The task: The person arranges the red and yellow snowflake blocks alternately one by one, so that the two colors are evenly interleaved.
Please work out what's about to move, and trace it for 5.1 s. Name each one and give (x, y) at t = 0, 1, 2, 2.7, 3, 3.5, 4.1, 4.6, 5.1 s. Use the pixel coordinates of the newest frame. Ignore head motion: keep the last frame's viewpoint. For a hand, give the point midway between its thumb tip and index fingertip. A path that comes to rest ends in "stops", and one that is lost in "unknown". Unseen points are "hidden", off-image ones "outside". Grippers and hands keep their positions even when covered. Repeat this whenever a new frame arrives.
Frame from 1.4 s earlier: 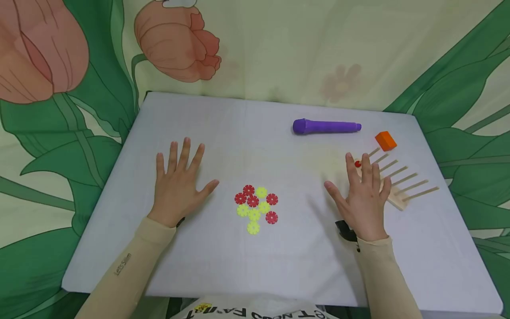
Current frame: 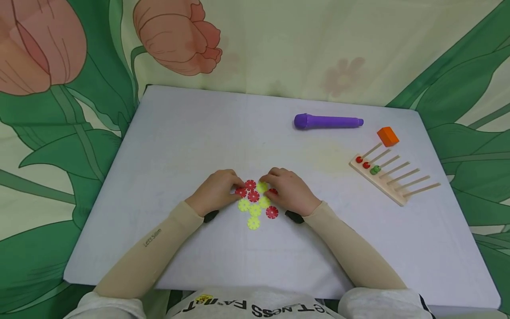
red snowflake block: (241, 192) (241, 193) (236, 167) (229, 153) (226, 153) (225, 153) (224, 153) hidden hidden
yellow snowflake block: (262, 187) (263, 187) (264, 186) (262, 180) (256, 172) (241, 158) (234, 153) stops
left hand: (246, 194) (243, 195) (234, 170) (227, 156) (227, 156) (227, 155) (227, 154) (238, 155) (240, 155)
right hand: (266, 189) (264, 189) (265, 188) (262, 183) (256, 175) (242, 159) (237, 153) (250, 185) (254, 188)

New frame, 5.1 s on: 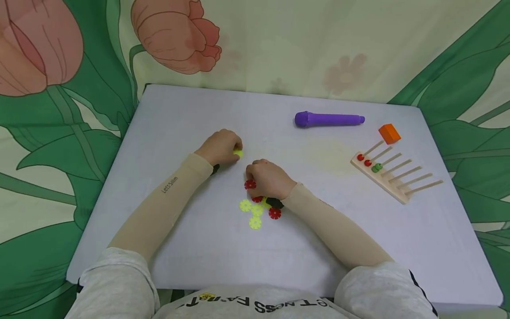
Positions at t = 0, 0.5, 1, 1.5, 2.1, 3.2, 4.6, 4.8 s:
red snowflake block: (250, 184) (252, 173) (248, 156) (248, 155) (250, 154) (250, 154) (251, 155) hidden
yellow snowflake block: (265, 204) (265, 204) (265, 204) (265, 204) (267, 202) (268, 191) (259, 157) (260, 156)
left hand: (240, 154) (241, 154) (241, 153) (241, 155) (252, 155) (252, 156) (253, 156) (259, 156)
right hand: (254, 188) (256, 177) (251, 159) (253, 157) (268, 204) (271, 194) (268, 169) (276, 189)

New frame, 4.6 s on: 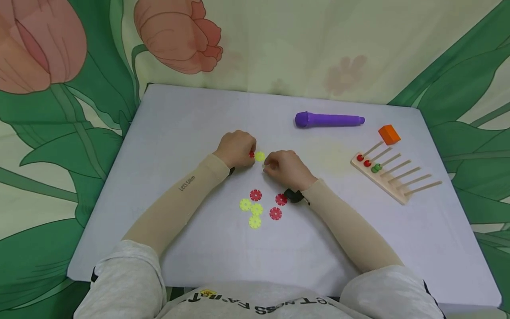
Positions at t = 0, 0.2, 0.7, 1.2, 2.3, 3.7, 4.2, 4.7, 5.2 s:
red snowflake block: (281, 199) (281, 199) (288, 200) (286, 185) (271, 157) stops
yellow snowflake block: (257, 209) (257, 209) (257, 209) (257, 209) (257, 209) (261, 208) (263, 209) (270, 195) (280, 170)
left hand: (254, 155) (259, 156) (264, 156) (265, 158) (265, 157) (275, 158) stops
right hand: (268, 169) (276, 188) (283, 201) (283, 186) (271, 158) (263, 210) (267, 210) (272, 198) (282, 172)

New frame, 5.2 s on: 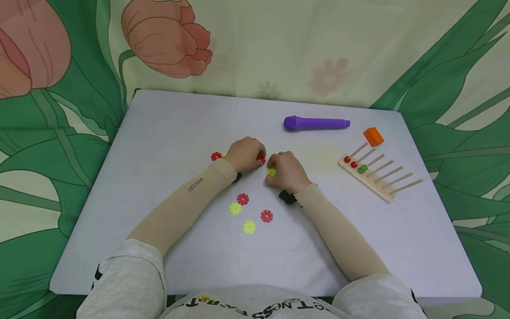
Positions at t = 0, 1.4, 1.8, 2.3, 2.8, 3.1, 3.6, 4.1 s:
yellow snowflake block: (271, 172) (272, 162) stops
red snowflake block: (267, 216) (268, 215) (267, 217) (274, 200) (281, 181) (281, 180) (281, 171) (281, 161)
left hand: (265, 160) (275, 161) stops
right hand: (272, 174) (268, 219) (270, 220) (276, 202) (285, 177) (285, 181) (285, 174) (285, 163)

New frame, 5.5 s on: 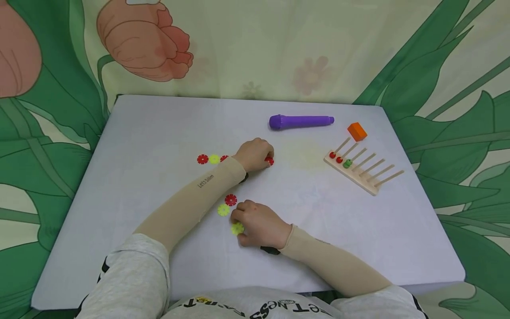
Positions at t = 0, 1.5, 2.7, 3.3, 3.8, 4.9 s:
yellow snowflake block: (237, 229) (279, 163) stops
red snowflake block: (230, 200) (230, 200) (230, 200) (233, 203) (235, 208) (237, 211)
left hand: (273, 161) (273, 161) (279, 161) (282, 163) stops
right hand: (241, 230) (281, 165) (238, 200) (233, 203) (238, 208) (237, 214)

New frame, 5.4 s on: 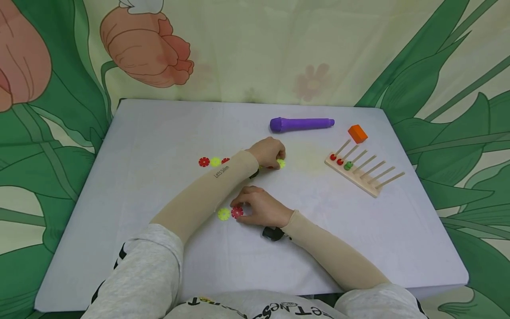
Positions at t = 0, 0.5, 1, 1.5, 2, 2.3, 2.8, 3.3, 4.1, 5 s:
red snowflake block: (237, 212) (239, 214) (240, 215) (240, 213) (241, 215) (240, 214) (247, 208) (247, 209) (251, 208) (287, 174)
right hand: (236, 215) (241, 217) (243, 217) (243, 216) (244, 217) (244, 216) (251, 211) (249, 213) (254, 210) (289, 176)

